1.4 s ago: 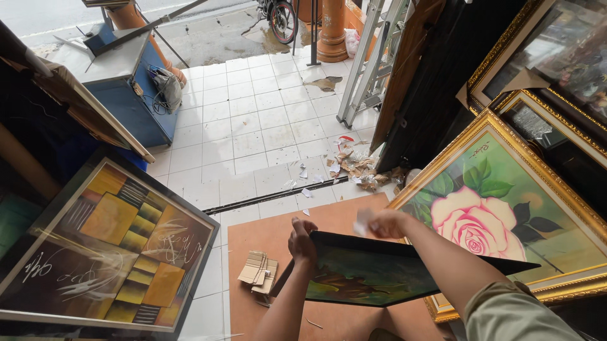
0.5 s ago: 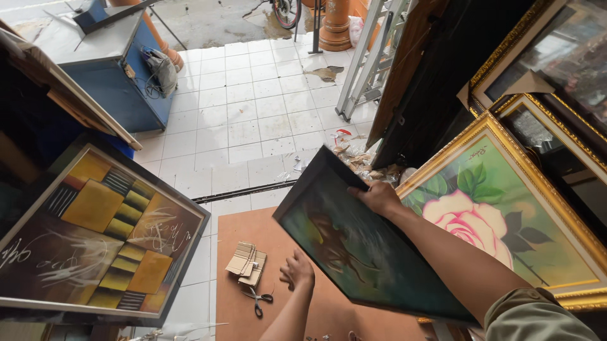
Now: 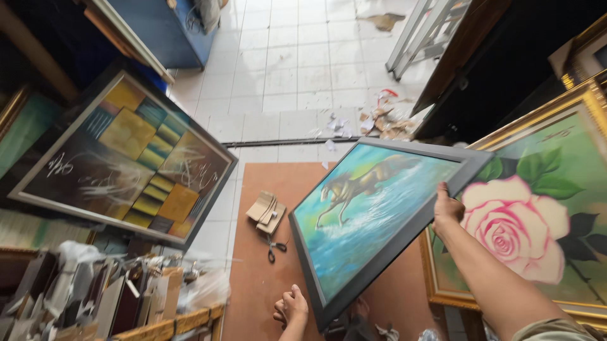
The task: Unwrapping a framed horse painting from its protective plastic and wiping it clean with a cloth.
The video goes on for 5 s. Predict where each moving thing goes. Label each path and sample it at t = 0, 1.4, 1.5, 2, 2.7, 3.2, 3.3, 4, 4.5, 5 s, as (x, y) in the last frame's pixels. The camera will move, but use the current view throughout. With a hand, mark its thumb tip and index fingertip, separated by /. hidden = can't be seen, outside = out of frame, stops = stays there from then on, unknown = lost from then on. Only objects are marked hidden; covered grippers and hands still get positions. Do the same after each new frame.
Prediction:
black-framed horse painting: (372, 213) (348, 245) (347, 243) (344, 248) stops
off-white wiping cloth: (387, 332) (387, 332) (387, 332) (387, 332) (393, 305) (391, 308) (401, 308) (403, 298) (408, 306) (367, 312)
left hand: (291, 287)/(296, 298) (290, 288)/(291, 296) (299, 280)/(293, 291) (347, 278)/(354, 267) (322, 278)/(316, 277) (347, 300)/(352, 286) (354, 303)/(359, 285) (340, 305)/(344, 293) (337, 283)/(336, 273) (379, 319)/(379, 300)
right hand: (442, 179)/(439, 205) (397, 288)/(401, 296) (392, 286)/(398, 292) outside (378, 288)/(394, 281) (404, 300)/(403, 286) (411, 304)/(412, 291) (417, 303)/(412, 304) (407, 297)/(407, 292) (374, 290)/(370, 286)

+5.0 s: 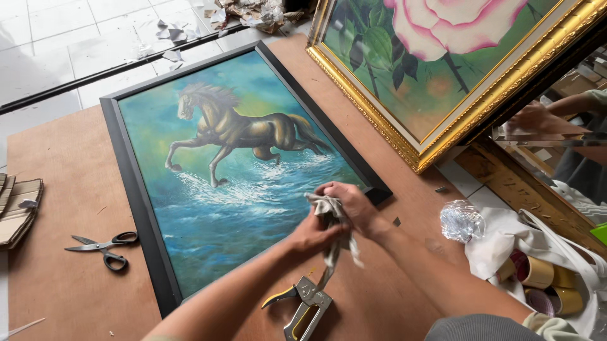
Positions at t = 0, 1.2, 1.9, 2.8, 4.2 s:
black-framed horse painting: (237, 159) (253, 154) (274, 140) stops
off-white wiping cloth: (330, 218) (254, 290) (236, 338) (182, 169) (140, 101)
left hand: (359, 236)/(342, 213) (194, 245)/(176, 266) (156, 282)/(152, 287) (146, 261)/(139, 262) (188, 205)/(171, 203)
right hand: (326, 196)/(315, 196) (288, 308)/(256, 297) (231, 332)/(207, 331) (193, 154)/(187, 143) (145, 99)/(146, 98)

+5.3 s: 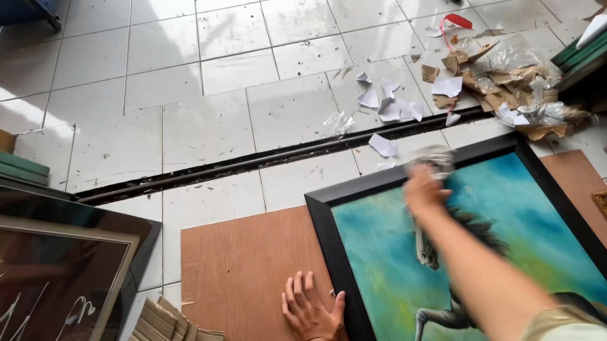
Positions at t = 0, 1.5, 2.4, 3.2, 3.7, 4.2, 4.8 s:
off-white wiping cloth: (432, 163) (476, 153) outside outside outside outside outside
left hand: (343, 295)/(310, 278) (348, 303)/(315, 283) outside/(360, 300) outside/(335, 321) outside/(339, 325) outside/(339, 323) outside/(340, 325)
right hand: (418, 182)/(411, 168) (463, 174)/(465, 171) outside outside outside outside outside

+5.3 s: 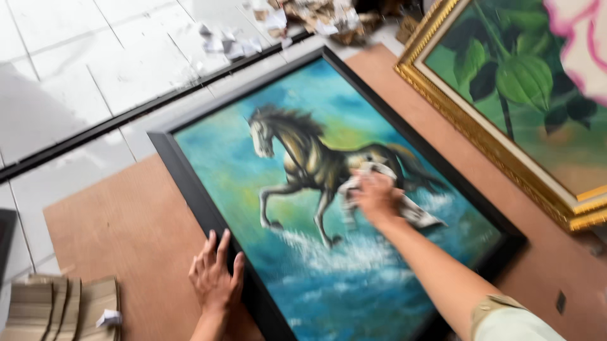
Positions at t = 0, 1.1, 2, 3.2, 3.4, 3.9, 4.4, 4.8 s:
off-white wiping cloth: (375, 185) (308, 71) (426, 185) outside outside outside outside outside
left hand: (242, 260)/(227, 236) (196, 196)/(192, 178) (204, 199)/(194, 195) outside outside outside outside outside
right hand: (347, 193)/(346, 168) (303, 69)/(304, 56) (425, 179)/(433, 162) outside outside outside outside outside

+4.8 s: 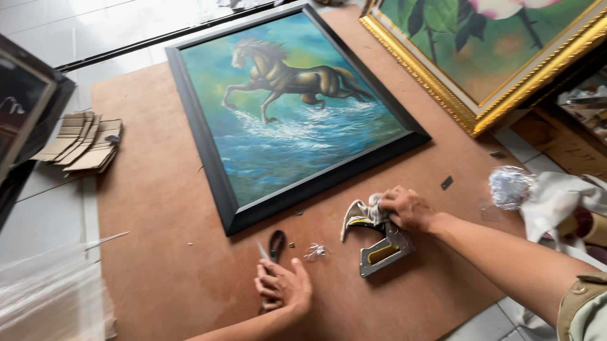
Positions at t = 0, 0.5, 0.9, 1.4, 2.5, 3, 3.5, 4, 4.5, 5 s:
off-white wiping cloth: (365, 212) (388, 215) (415, 224) (511, 209) (511, 209) (511, 209) (511, 209) hidden hidden hidden
black-handled scissors: (271, 258) (369, 220) (364, 234) (379, 214) (516, 226) (516, 226) hidden hidden hidden hidden
metal staple gun with yellow handle: (384, 248) (399, 261) (399, 259) (396, 268) (479, 278) (479, 278) hidden hidden hidden hidden
left hand: (293, 260)/(257, 263) (382, 211)/(366, 216) (337, 232)/(308, 203) (369, 234)/(340, 209) (392, 180)/(385, 180) (341, 147)/(338, 155) (306, 124)/(290, 111) (6, 185)/(65, 182) unknown
right hand: (386, 220)/(373, 213) (400, 244)/(379, 223) (394, 208)/(405, 198) (360, 264)/(341, 236) (510, 164)/(510, 176) (338, 149)/(342, 134) (301, 117)/(299, 139) (50, 170)/(50, 178) unknown

